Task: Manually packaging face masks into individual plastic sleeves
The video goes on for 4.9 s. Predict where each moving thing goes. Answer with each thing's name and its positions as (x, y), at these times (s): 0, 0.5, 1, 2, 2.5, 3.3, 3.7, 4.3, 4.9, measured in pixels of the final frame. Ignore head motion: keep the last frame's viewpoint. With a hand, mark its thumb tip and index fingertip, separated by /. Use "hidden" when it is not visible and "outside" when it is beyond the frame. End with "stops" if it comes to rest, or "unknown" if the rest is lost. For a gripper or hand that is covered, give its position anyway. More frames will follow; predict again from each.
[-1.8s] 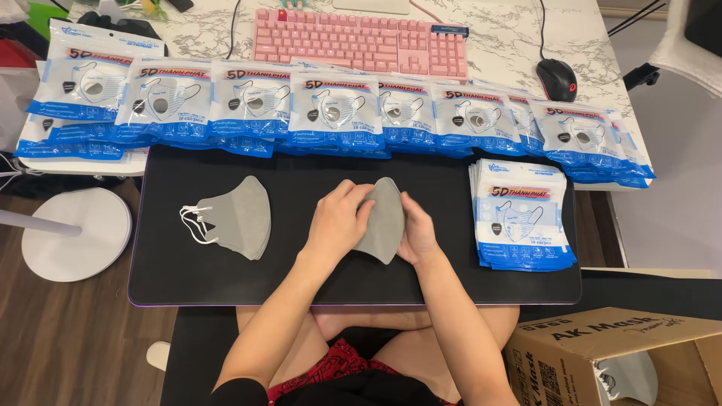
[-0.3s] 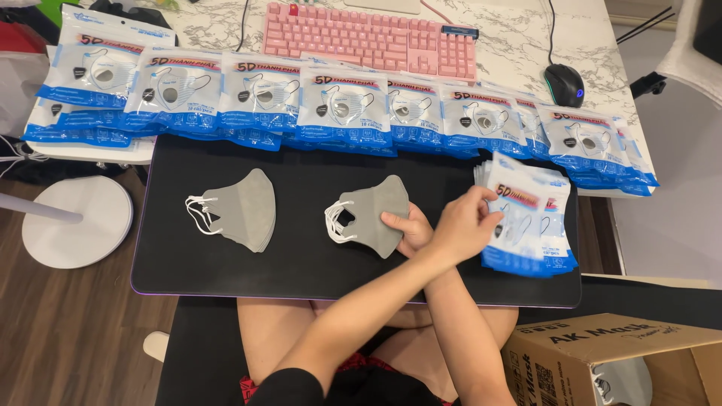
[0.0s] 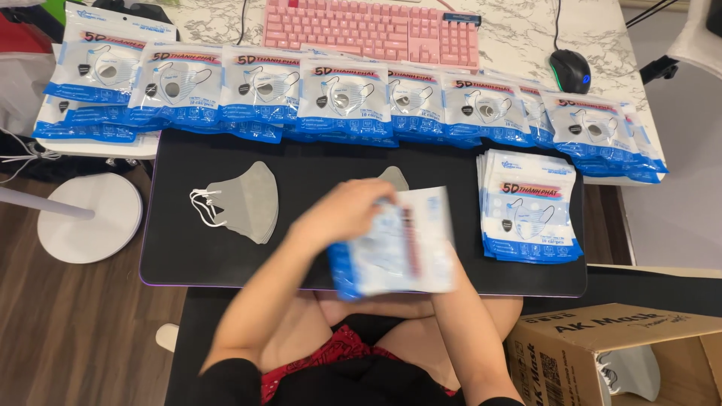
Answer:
blue and white plastic mask sleeve: (393, 245) (336, 209) (325, 210) (347, 222) (356, 237) (380, 263) (390, 269) (375, 302) (377, 301)
small bunch of grey masks: (393, 183) (396, 209) (382, 221) (390, 265) (404, 290) hidden hidden hidden hidden
left hand: (377, 209)/(392, 204) (395, 218)/(366, 188) (353, 226)/(356, 196) (370, 270)/(368, 256) (372, 282)/(390, 261) (398, 323)/(410, 300) (403, 329)/(419, 306) (358, 317)/(355, 297) (336, 289)/(345, 283)
right hand: (380, 209)/(377, 194) (375, 215)/(373, 198) (376, 222)/(372, 211) (385, 277)/(385, 270) (383, 278)/(397, 257) (391, 290)/(392, 273) (397, 300)/(395, 279) (418, 307)/(452, 251) (430, 298)/(422, 297)

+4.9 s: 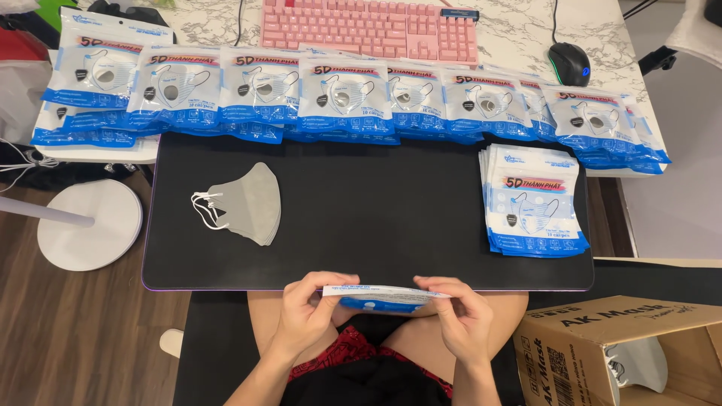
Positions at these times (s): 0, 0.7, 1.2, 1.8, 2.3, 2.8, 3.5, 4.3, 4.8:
blue and white plastic mask sleeve: (384, 298) (375, 306) (373, 304) (372, 306) (374, 307) (375, 307) (368, 302) (121, 71) (104, 65)
left hand: (342, 287)/(350, 280) (333, 297)/(345, 302) (338, 298)/(347, 304) (350, 302)/(355, 306) (364, 308)/(366, 309) (371, 311)/(369, 317) (341, 309)/(336, 287) (121, 123)/(104, 99) (121, 55)/(118, 25)
right hand: (436, 293)/(428, 293) (415, 311)/(414, 307) (414, 304)/(417, 313) (393, 309)/(399, 314) (388, 307)/(392, 314) (386, 308)/(384, 317) (414, 299)/(415, 306) (424, 73)/(433, 58) (411, 53)/(424, 50)

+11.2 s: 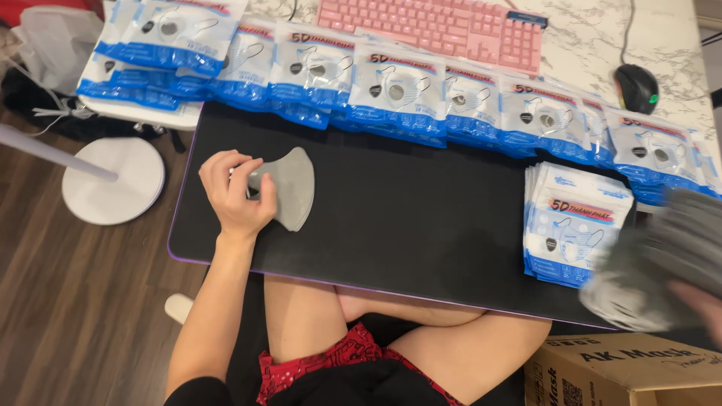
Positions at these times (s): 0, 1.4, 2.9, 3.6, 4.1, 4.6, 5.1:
thick stack of grey masks: (666, 259) (393, 208) (399, 217) (377, 222) (265, 177) (270, 183) (275, 180)
left hand: (265, 171)/(262, 161) (441, 199)/(444, 188) (428, 260)/(417, 191) (389, 243)/(369, 194) (275, 161)/(273, 155) (287, 173)/(260, 140) (281, 170)/(267, 142)
right hand: (645, 264)/(656, 242) (394, 229)/(429, 199) (387, 241)/(420, 207) (431, 263)/(412, 211) (438, 234)/(411, 209) (398, 392)/(387, 382) outside/(416, 383)

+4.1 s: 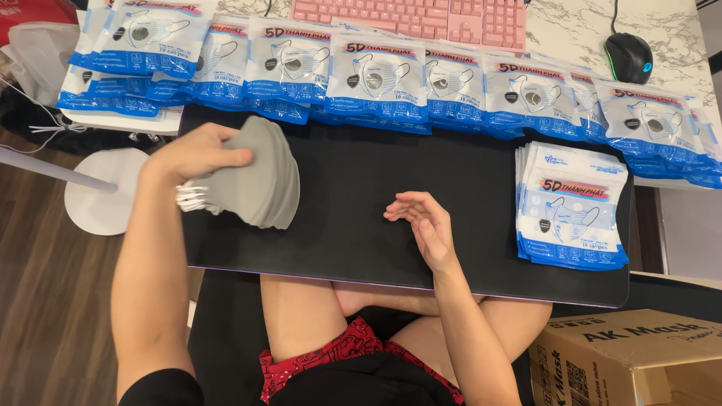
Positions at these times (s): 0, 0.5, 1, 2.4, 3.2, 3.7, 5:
left hand: (258, 158)/(258, 152) (271, 169)/(243, 138) (265, 166)/(249, 139) (415, 189)/(409, 167) (262, 139)/(264, 126) (260, 144)/(260, 128) (267, 172)/(257, 177)
right hand: (425, 221)/(398, 197) (392, 380)/(382, 371) (429, 402)/(407, 370) (422, 200)/(403, 175) (442, 177)/(396, 167) (438, 187)/(403, 162) (419, 185)/(399, 166)

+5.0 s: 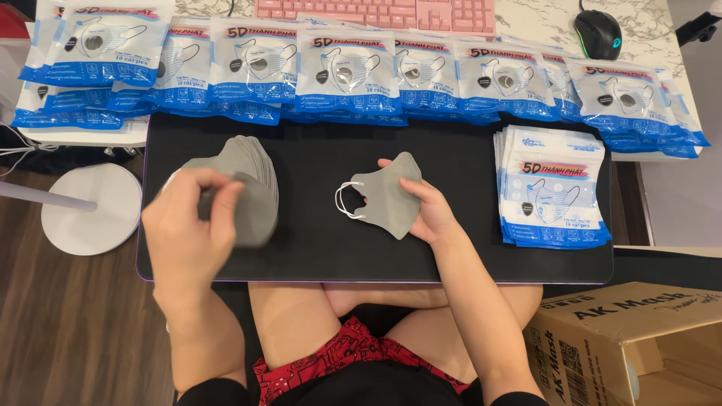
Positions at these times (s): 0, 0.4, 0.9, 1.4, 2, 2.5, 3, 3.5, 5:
grey face mask: (388, 196) (403, 206) hidden hidden hidden hidden hidden hidden hidden
grey face mask: (235, 205) (382, 206) (389, 207) (386, 207) (384, 210) (385, 209) (385, 207) (385, 206) hidden
grey face mask: hidden hidden hidden hidden hidden hidden hidden (216, 190) (395, 205)
left hand: (239, 180)/(229, 187) (384, 184)/(384, 167) (391, 183)/(386, 173) (329, 196)/(326, 178) (211, 171)/(212, 153) (226, 169)/(214, 147) (228, 170)/(216, 152) (210, 168)/(196, 175) (395, 177)/(389, 170)
right hand: (399, 181)/(379, 162) (417, 174)/(389, 168) (395, 204)/(384, 185) (393, 200)/(382, 174) (393, 203)/(380, 175) (392, 203)/(380, 175) (394, 202)/(383, 174) (393, 202)/(381, 174) (394, 206)/(386, 191)

